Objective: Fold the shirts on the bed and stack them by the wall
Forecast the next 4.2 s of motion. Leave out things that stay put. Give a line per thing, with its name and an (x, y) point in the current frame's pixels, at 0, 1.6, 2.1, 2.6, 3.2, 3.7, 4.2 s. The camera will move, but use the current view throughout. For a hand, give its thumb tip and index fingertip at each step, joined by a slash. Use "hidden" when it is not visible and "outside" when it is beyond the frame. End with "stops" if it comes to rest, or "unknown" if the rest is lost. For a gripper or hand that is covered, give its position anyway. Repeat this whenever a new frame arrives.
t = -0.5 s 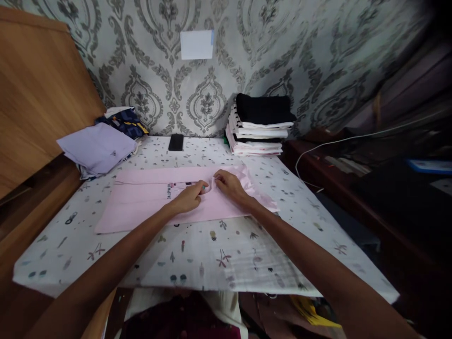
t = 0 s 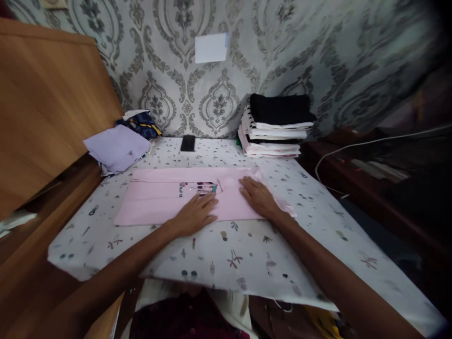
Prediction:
right hand: (240, 188)/(238, 181) (285, 175)/(273, 172) (277, 167)/(268, 167) (297, 213)/(300, 218) (238, 211)/(234, 210) (126, 228)/(129, 224) (123, 219)/(120, 217)

